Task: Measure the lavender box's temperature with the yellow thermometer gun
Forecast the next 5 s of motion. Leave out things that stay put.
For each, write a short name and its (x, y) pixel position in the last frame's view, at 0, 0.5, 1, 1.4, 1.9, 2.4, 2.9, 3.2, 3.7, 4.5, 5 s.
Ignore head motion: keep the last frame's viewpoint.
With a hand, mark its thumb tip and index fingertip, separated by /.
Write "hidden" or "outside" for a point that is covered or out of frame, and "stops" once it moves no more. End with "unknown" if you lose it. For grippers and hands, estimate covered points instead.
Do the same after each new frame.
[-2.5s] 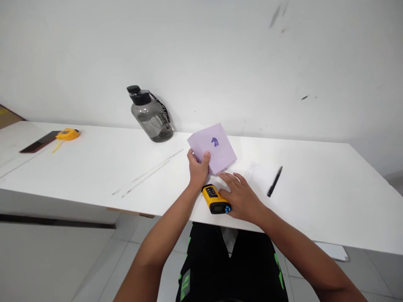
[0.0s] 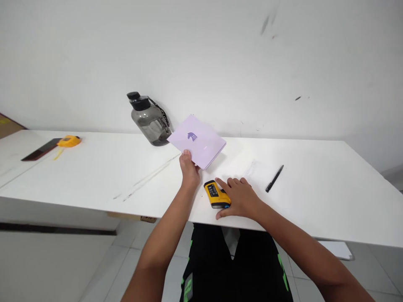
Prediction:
lavender box: (197, 141) (219, 136) (239, 130) (241, 131) (244, 131) (236, 131) (228, 135) (232, 130) (225, 124) (235, 120) (202, 129)
left hand: (184, 149)/(193, 150) (207, 148)/(205, 141) (228, 141)/(217, 132) (234, 143)/(217, 130) (238, 145)/(219, 130) (226, 142)/(215, 133) (215, 139)/(208, 131) (216, 126)/(210, 119) (201, 118)/(202, 109) (238, 152)/(226, 135) (208, 150)/(194, 138)
right hand: (214, 219)/(215, 179) (241, 166)/(252, 147) (242, 167)/(250, 148) (247, 167)/(252, 150) (249, 169)/(253, 154) (248, 168)/(254, 148) (243, 167)/(239, 156) (242, 167)/(239, 155) (240, 172)/(238, 156) (247, 168)/(247, 148) (237, 165)/(257, 145)

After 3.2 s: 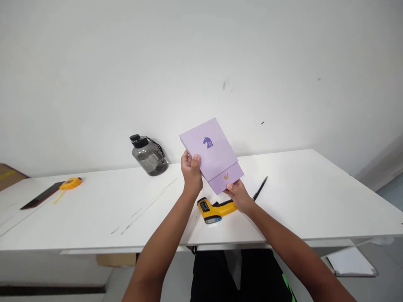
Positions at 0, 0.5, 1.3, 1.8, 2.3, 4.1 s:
lavender box: (212, 154) (205, 151) (214, 146) (193, 156) (195, 158) (208, 164)
yellow thermometer gun: (215, 211) (215, 211) (215, 211) (215, 211) (212, 210) (229, 181)
left hand: (197, 154)/(194, 148) (185, 150)/(187, 143) (218, 170)/(210, 158) (199, 173)/(186, 164) (201, 174)/(185, 167) (207, 185)/(196, 167)
right hand: (225, 182)/(223, 173) (223, 187)/(223, 174) (228, 183)/(229, 166) (224, 182)/(238, 162) (215, 200)/(213, 189) (229, 188)/(226, 187)

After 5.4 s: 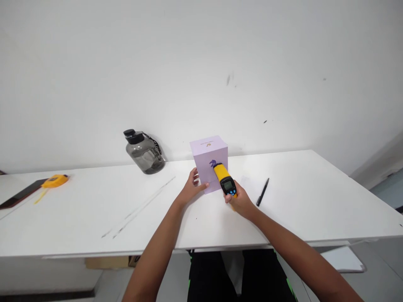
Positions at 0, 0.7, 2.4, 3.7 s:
lavender box: (210, 162) (211, 161) (219, 177) (218, 179)
yellow thermometer gun: (227, 183) (219, 190) hidden (223, 127)
left hand: (208, 183)/(200, 167) (208, 183)/(200, 167) (209, 201)/(214, 181) (193, 175)/(208, 169)
right hand: (224, 195)/(223, 189) (217, 203)/(216, 191) unknown

